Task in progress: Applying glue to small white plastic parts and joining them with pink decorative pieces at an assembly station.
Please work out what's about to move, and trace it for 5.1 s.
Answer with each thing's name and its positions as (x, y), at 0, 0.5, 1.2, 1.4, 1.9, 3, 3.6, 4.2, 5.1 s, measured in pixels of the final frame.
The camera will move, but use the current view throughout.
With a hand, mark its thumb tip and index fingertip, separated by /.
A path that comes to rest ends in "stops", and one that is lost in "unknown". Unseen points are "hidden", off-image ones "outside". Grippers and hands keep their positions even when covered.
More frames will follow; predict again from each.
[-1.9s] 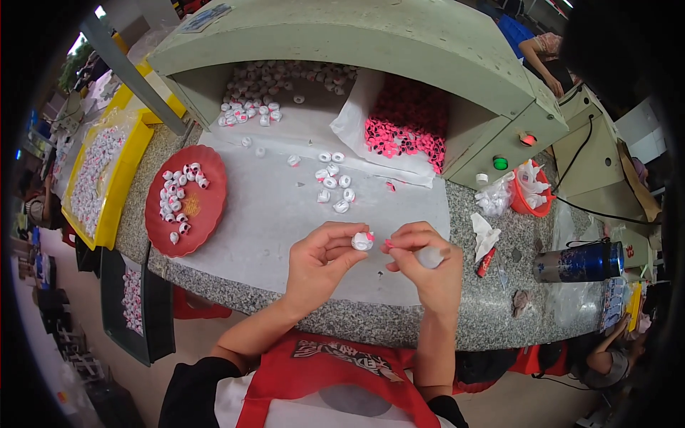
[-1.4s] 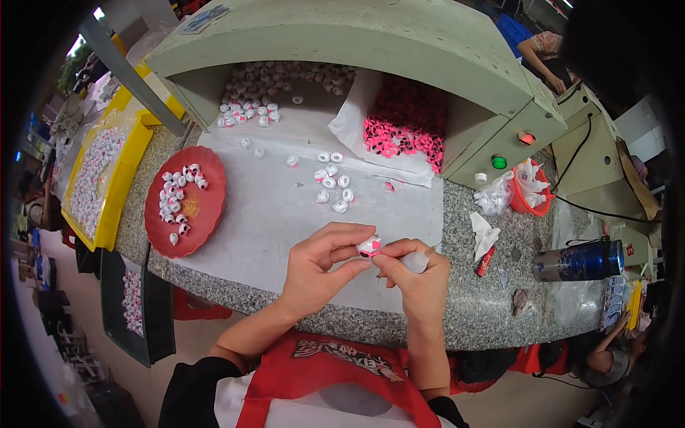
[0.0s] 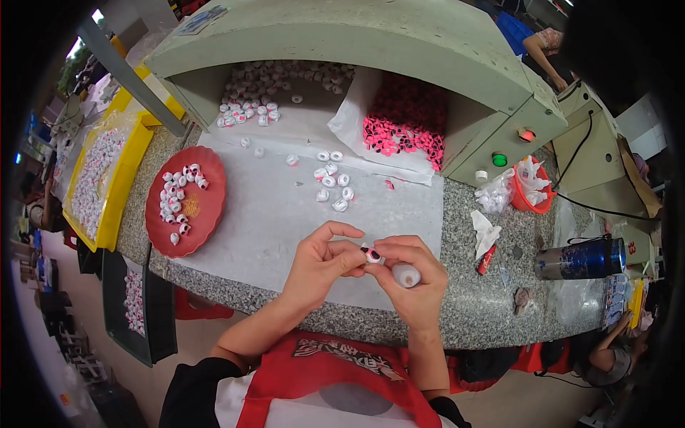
small glue bottle: (406, 275) (414, 269) (411, 264) (402, 262) (393, 245) (409, 293) (408, 294) (411, 292) (395, 186)
white plastic toy head: (374, 256) (371, 263) (370, 257) (360, 252) (203, 184) stops
white plastic toy head: (322, 195) (322, 195) (322, 195) (322, 195) (322, 195) (357, 237) (356, 236) (354, 235) (337, 238)
small pink and black piece: (389, 184) (389, 184) (389, 184) (389, 184) (389, 184) (389, 184) (389, 184) (389, 184) (387, 206)
left hand: (358, 256)/(363, 233) (364, 274)/(368, 252) (363, 267)/(366, 246) (357, 262)/(360, 242) (253, 189)/(246, 174) (356, 251)/(353, 222) (353, 249)/(353, 222) (351, 249)/(352, 221) (336, 252)/(335, 227)
right hand: (374, 265)/(382, 248) (376, 272)/(378, 256) (374, 265)/(381, 253) (367, 258)/(373, 252) (365, 242)/(378, 227) (402, 290)/(408, 272) (399, 289)/(405, 274) (404, 286)/(409, 271) (389, 191)/(400, 186)

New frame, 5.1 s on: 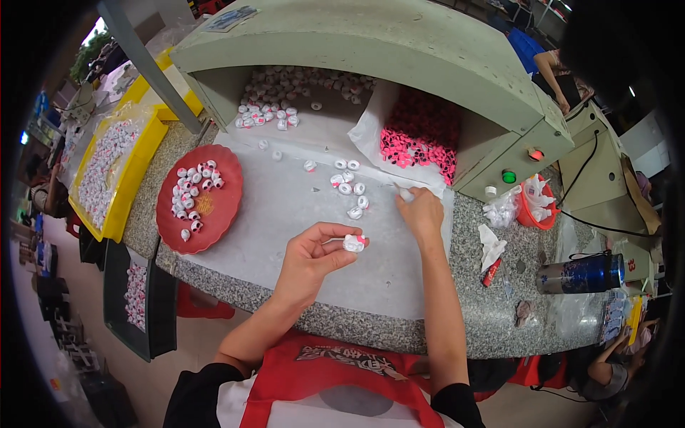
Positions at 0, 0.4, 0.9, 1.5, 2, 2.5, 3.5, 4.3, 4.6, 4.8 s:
small glue bottle: (406, 196) (401, 232) (413, 268) (419, 278) (418, 278) (424, 282) (412, 271) (402, 258) (396, 254) (407, 230)
white plastic toy head: (354, 243) (359, 241) (370, 249) (379, 258) (377, 260) (378, 257) (369, 267) (383, 258) (366, 252) (248, 191)
small pink and black piece: (400, 215) (398, 221) (373, 257) hidden hidden (385, 265) hidden (381, 252) hidden hidden
left hand: (352, 256)/(352, 232) (358, 254)/(356, 228) (366, 258)/(369, 236) (376, 267)/(384, 247) (374, 268)/(383, 249) (376, 267)/(381, 245) (365, 276)/(366, 259) (379, 269)/(376, 241) (362, 260)/(363, 244) (256, 200)/(248, 184)
right hand: (400, 200)/(411, 196) (400, 234)/(403, 225) (383, 262)/(387, 256) (388, 269)/(394, 255) (387, 270)/(392, 258) (391, 274)/(398, 261) (377, 272)/(380, 262) (394, 258)/(387, 252) (379, 253)/(378, 252) (381, 224)/(385, 220)

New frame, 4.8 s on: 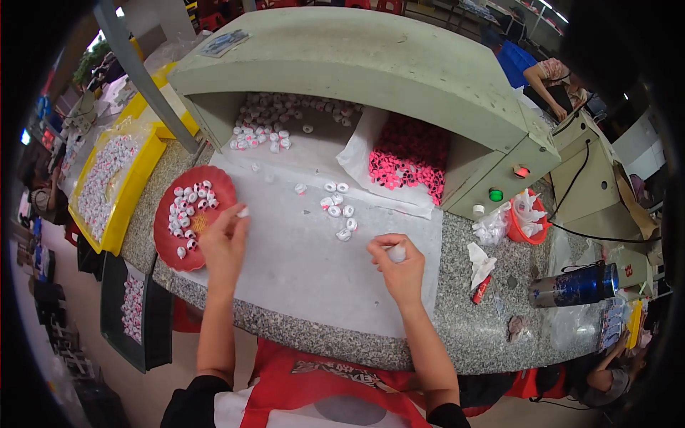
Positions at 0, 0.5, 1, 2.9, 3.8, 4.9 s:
small glue bottle: (397, 253) (412, 237) (402, 222) (447, 228) (377, 241) (437, 283)
white plastic toy head: (243, 212) hidden hidden (210, 179) stops
white plastic toy head: (330, 186) hidden hidden hidden (331, 184) (372, 232)
left hand: (249, 223)/(242, 207) (416, 137)/(410, 124) (387, 103)/(383, 95) (405, 266)/(408, 256) (319, 187)/(324, 175) (363, 247)/(375, 225)
right hand: (371, 246)/(376, 243) (407, 228)/(414, 226) (399, 217)/(403, 217) (432, 219)/(433, 223) (381, 246)/(385, 231) (427, 285)/(438, 263)

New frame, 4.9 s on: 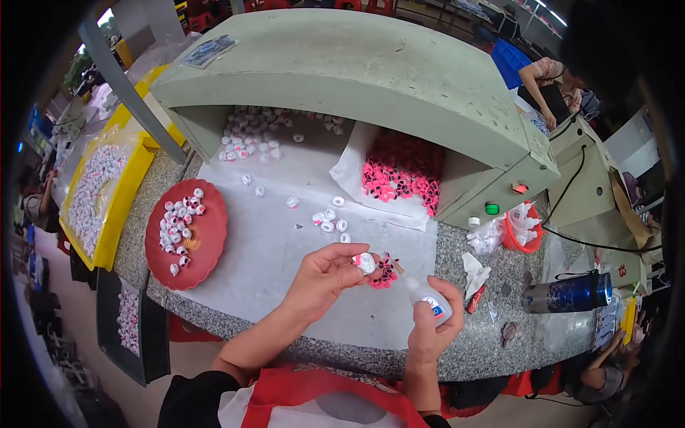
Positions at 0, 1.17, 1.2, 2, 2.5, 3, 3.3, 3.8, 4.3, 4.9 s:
small glue bottle: (429, 302) (409, 336) (408, 336) (404, 338) (404, 338) (405, 340) (432, 272) (407, 252) (413, 304) (411, 302)
white plastic toy head: (365, 262) (361, 276) (361, 276) (355, 277) (358, 278) (356, 278) (348, 269) (353, 275) (359, 278) (370, 292)
left hand: (355, 268)/(367, 244) (362, 285)/(357, 259) (362, 286)/(357, 260) (355, 284)/(355, 263) (356, 289)/(355, 261) (356, 288)/(352, 259) (351, 281)/(348, 254) (352, 285)/(350, 260) (360, 285)/(362, 260) (360, 301)/(372, 279)
right hand: (420, 304)/(430, 281) (393, 330)/(409, 313) (393, 329)/(409, 313) (390, 333)/(398, 319) (391, 334)/(399, 320) (390, 333)/(399, 319) (426, 278)/(426, 267) (392, 258)/(398, 252) (383, 297)/(383, 285) (374, 298)/(383, 292)

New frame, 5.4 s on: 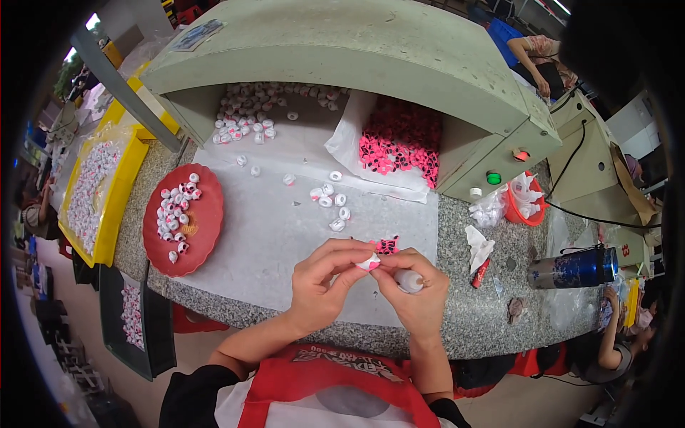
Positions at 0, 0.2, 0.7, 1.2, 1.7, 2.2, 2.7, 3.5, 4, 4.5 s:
small glue bottle: (409, 280) (407, 279) (407, 278) (415, 275) (373, 260) (393, 258) (412, 275) (403, 298) (406, 300) (409, 302)
white plastic toy head: (368, 263) (366, 261) (369, 255) (371, 271) (325, 248) (254, 247) (194, 246) stops
white plastic toy head: (325, 201) (325, 201) (325, 201) (325, 201) (325, 201) (338, 215) (352, 232) (356, 240) stops
left hand: (362, 269)/(370, 255) (361, 268)/(367, 251) (357, 259)/(359, 237) (366, 284)/(367, 260) (326, 255)/(324, 240) (328, 204)/(327, 194) (351, 241)/(352, 218) (356, 253)/(353, 227) (351, 252)/(351, 226) (350, 258)/(348, 227)
right hand: (377, 272)/(383, 260) (374, 271)/(380, 259) (373, 267)/(381, 254) (378, 278)/(382, 264) (342, 258)/(346, 255) (365, 253)/(375, 242) (399, 276)/(411, 253) (393, 290)/(400, 275) (390, 292)/(403, 279) (396, 293)/(408, 280)

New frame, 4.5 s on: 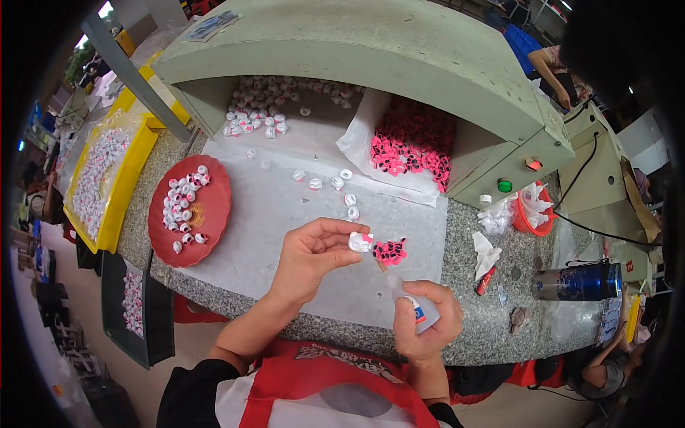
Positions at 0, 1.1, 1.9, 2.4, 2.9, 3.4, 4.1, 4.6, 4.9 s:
small glue bottle: (414, 307) (421, 255) (411, 273) (412, 274) (406, 283) (408, 278) (367, 254) (416, 277) (412, 300)
white plastic toy head: (361, 242) (354, 240) (367, 258) (370, 259) (371, 259) (367, 271) (207, 211) stops
white plastic toy head: (299, 174) (299, 174) (299, 174) (299, 174) (299, 174) (299, 174) (299, 174) (357, 240) (362, 245)
small pink and black piece: hidden (385, 245) hidden hidden (372, 265) hidden hidden hidden hidden
left hand: (356, 259)/(357, 228) (353, 254)/(354, 226) (360, 269)/(368, 246) (361, 264)/(371, 249) (360, 259)/(363, 236) (362, 280)/(364, 258) (286, 176)/(282, 164) (355, 251)/(358, 225) (360, 256)/(360, 230)
right hand: (401, 298)/(415, 285) (394, 250)/(394, 245) (373, 270)/(381, 255) (376, 269)/(383, 256) (374, 271)/(380, 256) (372, 281)/(377, 263) (342, 255)/(349, 241) (404, 279)/(419, 258) (409, 295)/(415, 278)

